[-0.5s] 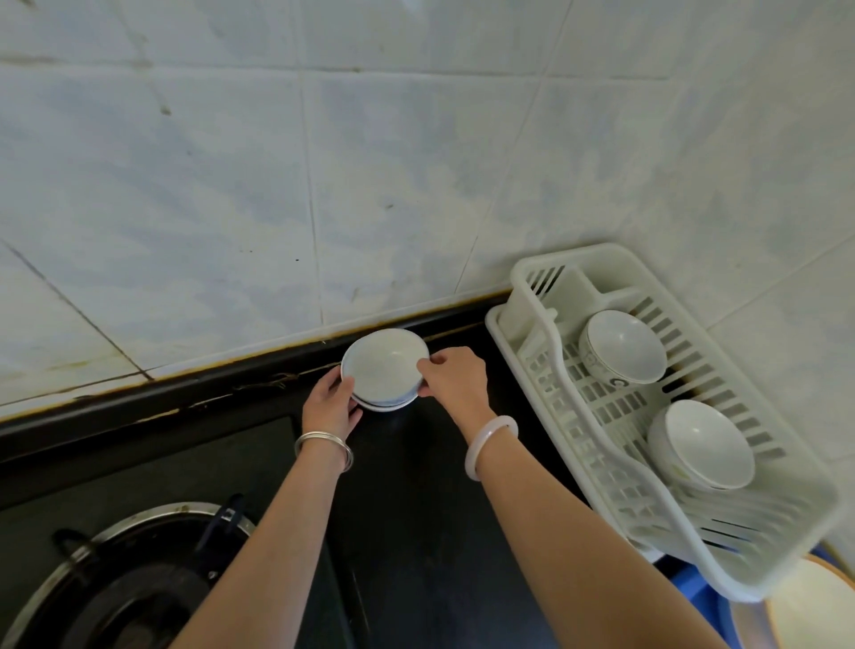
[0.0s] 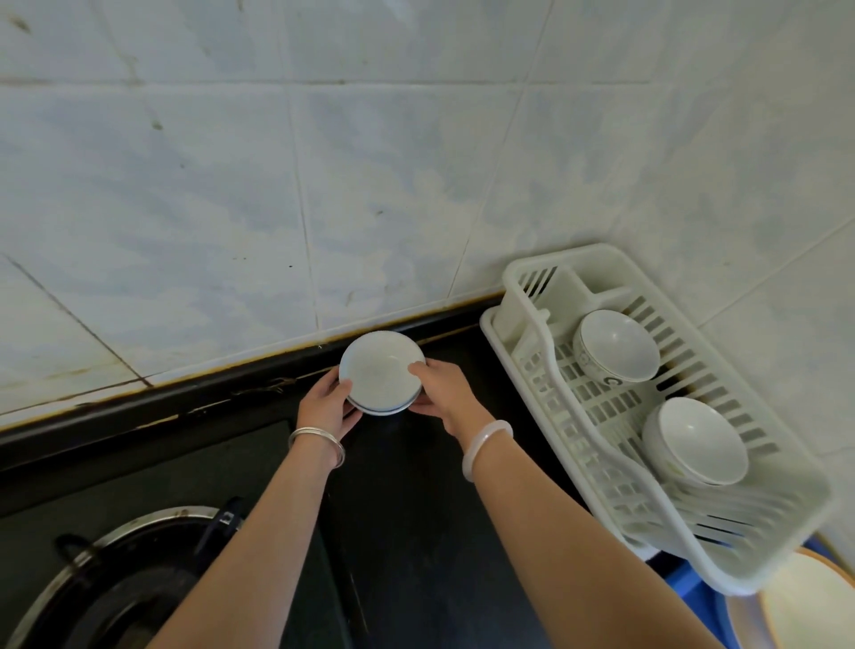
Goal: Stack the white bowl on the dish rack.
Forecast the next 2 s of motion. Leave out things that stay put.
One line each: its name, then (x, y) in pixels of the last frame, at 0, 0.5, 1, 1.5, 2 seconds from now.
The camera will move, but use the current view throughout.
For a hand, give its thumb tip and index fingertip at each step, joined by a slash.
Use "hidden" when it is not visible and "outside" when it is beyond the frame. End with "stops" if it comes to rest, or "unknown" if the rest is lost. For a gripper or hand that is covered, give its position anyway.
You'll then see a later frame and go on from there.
stack of white bowls: (382, 372) (542, 357) (640, 395) (620, 412) (622, 415)
left hand: (349, 381)/(344, 364) (496, 355)/(494, 330) (604, 373)/(608, 355) (583, 387)/(599, 380) (610, 375)/(604, 374)
right hand: (409, 370)/(411, 360) (595, 355)/(586, 354) (687, 421)/(670, 423) (654, 446)/(641, 440) (673, 444)/(659, 456)

